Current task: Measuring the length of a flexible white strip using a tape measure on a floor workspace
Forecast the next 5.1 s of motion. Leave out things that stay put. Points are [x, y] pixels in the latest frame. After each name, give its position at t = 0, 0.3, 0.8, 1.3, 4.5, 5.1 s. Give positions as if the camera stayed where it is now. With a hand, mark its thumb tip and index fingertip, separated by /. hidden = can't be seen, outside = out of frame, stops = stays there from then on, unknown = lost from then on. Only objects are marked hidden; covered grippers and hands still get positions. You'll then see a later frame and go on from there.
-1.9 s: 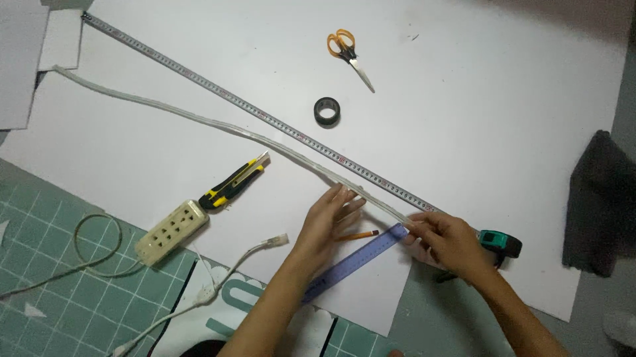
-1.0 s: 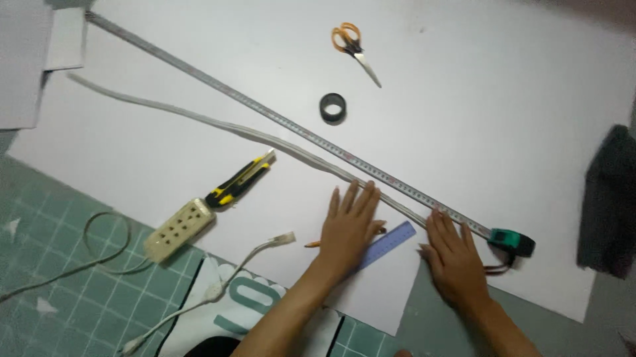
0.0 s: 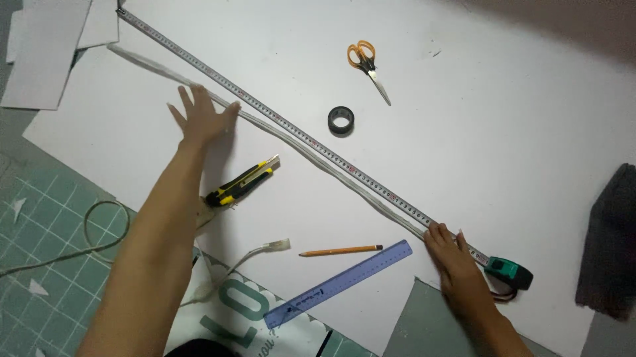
flexible white strip: [301, 153] [308, 147] [317, 148] stops
green and black tape measure: [509, 273] [509, 273] [498, 266] [530, 265] [550, 306] [540, 339]
left hand: [237, 108]/[200, 88] [241, 108]/[202, 83] [224, 112]/[193, 99] [195, 177]/[177, 165] [329, 197]/[328, 182] [345, 205]/[337, 193]
right hand: [432, 255]/[423, 232] [441, 263]/[429, 234] [480, 278]/[524, 246] [510, 273]/[539, 255] [573, 327]/[583, 303] [515, 346]/[536, 325]

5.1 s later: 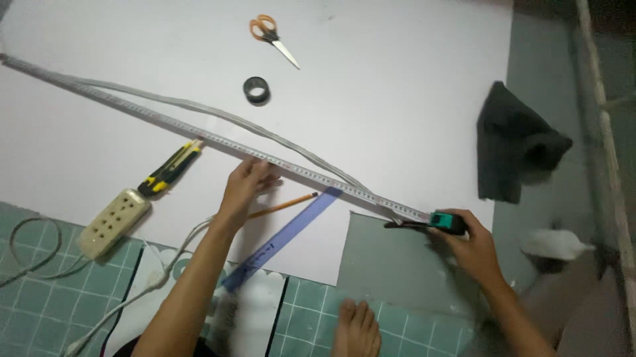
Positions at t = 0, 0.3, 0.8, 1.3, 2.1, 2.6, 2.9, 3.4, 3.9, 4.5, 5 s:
flexible white strip: [237, 120] [237, 120] [239, 118] [233, 121] [227, 129] [247, 120] [235, 99] [348, 61] [301, 92] [313, 97] [308, 116]
green and black tape measure: [447, 222] [446, 226] [445, 229] [440, 221] [422, 207] [441, 222] stops
left hand: [267, 162]/[262, 157] [281, 164]/[258, 144] [362, 177]/[366, 177] [367, 179]/[370, 180] [325, 186]/[330, 174] [298, 185]/[298, 172] [312, 196]/[299, 168] [317, 198]/[305, 170] [357, 145]/[368, 150] [376, 166]/[373, 187] [353, 144]/[358, 145]
right hand: [431, 234]/[443, 213] [430, 236]/[439, 217] [435, 240]/[443, 219] [429, 231]/[440, 213] [400, 202]/[411, 185] [409, 167]/[409, 166] [402, 137]/[401, 134] [456, 122]/[451, 117] [400, 194]/[390, 192] [381, 200]/[381, 220] [387, 188]/[378, 194]

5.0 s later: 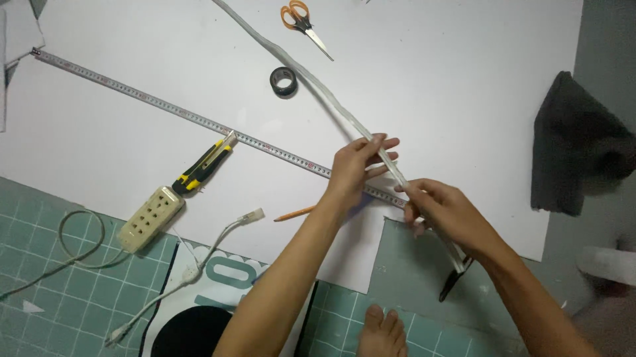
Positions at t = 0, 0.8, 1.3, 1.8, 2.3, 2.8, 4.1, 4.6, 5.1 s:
flexible white strip: [333, 101] [348, 112] [357, 127] [357, 123] [393, 117] [427, 112] [359, 116] [370, 111] [363, 130]
left hand: [378, 138]/[383, 137] [399, 156]/[395, 151] [346, 109]/[363, 118] [368, 124]/[381, 120] [310, 100]/[324, 96] [376, 92]/[374, 95] [294, 85]/[315, 98] [313, 94]/[322, 72] [273, 91]/[290, 84]
right hand: [411, 189]/[400, 194] [403, 171]/[401, 169] [418, 180]/[412, 174] [426, 172]/[410, 170] [447, 227]/[443, 221] [387, 249]/[401, 249] [381, 116]/[369, 129] [389, 114]/[374, 119] [414, 148]/[403, 147]

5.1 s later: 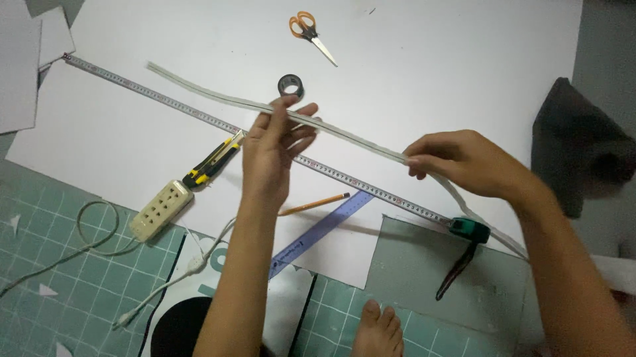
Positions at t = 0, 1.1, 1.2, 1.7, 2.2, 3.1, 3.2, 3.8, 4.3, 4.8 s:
flexible white strip: [363, 143] [381, 146] [376, 144] [338, 130] [294, 125] [267, 150] [262, 147] [246, 139] [236, 146] [229, 143]
left hand: [279, 106]/[296, 100] [377, 158]/[377, 141] [369, 153]/[366, 134] [305, 133]/[287, 89] [346, 133]/[347, 116] [362, 168]/[362, 144] [357, 162]/[357, 148] [341, 142]/[343, 128] [375, 167]/[380, 156] [346, 158]/[351, 150]
right hand: [412, 161]/[402, 161] [386, 154]/[389, 159] [383, 155]/[387, 165] [413, 155]/[396, 157] [411, 158]/[401, 160] [398, 175]/[382, 173] [393, 182]/[376, 176] [398, 175]/[387, 176] [394, 190]/[391, 205] [429, 179]/[418, 182]

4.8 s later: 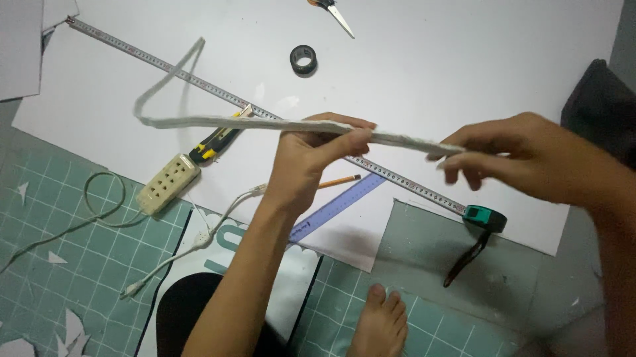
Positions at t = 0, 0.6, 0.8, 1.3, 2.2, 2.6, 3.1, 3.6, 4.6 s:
flexible white strip: [238, 123] [260, 122] [245, 113] [241, 122] [245, 144] [251, 135] [244, 126] [243, 114] [225, 121]
green and black tape measure: [484, 217] [484, 217] [484, 217] [484, 217] [478, 211] [464, 213] [455, 204] [457, 203] [462, 208]
left hand: [366, 142]/[371, 133] [372, 143]/[379, 134] [330, 121]/[335, 113] [320, 128]/[320, 128] [337, 153]/[332, 151] [311, 143]/[294, 125] [179, 102]/[182, 96] [138, 78]/[138, 69] [27, 48]/[19, 44]
right hand: [454, 166]/[441, 169] [456, 183]/[435, 172] [473, 179]/[459, 179] [464, 204]/[462, 181] [457, 209]/[456, 199] [449, 213]/[446, 206] [433, 204]/[440, 208] [441, 205]/[443, 209] [450, 207]/[460, 210]

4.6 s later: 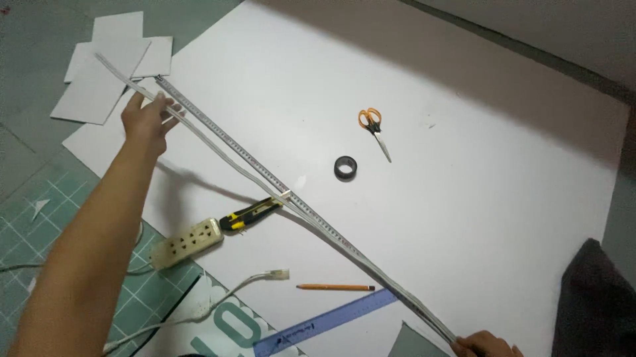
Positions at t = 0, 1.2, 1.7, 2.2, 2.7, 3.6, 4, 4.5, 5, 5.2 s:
flexible white strip: [278, 196] [307, 209] [313, 206] [307, 196] [310, 195] [312, 199] [323, 205] [319, 202] stops
green and black tape measure: [471, 351] hidden outside outside outside outside outside outside [520, 351] [525, 335]
left hand: [160, 97]/[154, 91] [196, 118]/[197, 120] [269, 141]/[263, 133] [357, 256]/[360, 252] [356, 247]/[360, 244] [419, 314]/[428, 316] [420, 315]/[428, 312] [421, 313]/[426, 311] [422, 305]/[427, 304] [430, 297]/[439, 296]

